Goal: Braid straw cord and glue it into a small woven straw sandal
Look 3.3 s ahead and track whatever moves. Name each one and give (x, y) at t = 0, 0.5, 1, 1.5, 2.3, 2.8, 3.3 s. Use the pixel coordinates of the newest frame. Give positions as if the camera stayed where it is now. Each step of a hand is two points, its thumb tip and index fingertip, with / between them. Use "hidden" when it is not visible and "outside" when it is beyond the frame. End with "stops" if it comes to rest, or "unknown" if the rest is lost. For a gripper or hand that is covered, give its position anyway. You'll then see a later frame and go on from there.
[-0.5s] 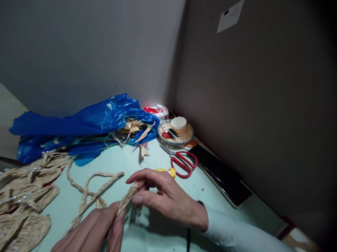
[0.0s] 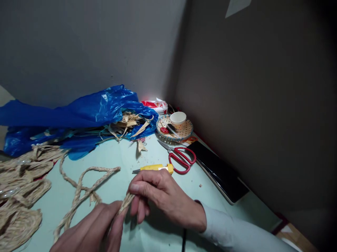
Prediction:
braided straw cord: (126, 203) (124, 201) (126, 198) (129, 198) (129, 195) (129, 190) (129, 192)
right hand: (129, 184)/(131, 201) (125, 189)/(133, 191) (122, 207)/(132, 199) (124, 207)/(131, 200) (129, 188)/(136, 191) (125, 206)/(122, 194) (130, 192)/(128, 194)

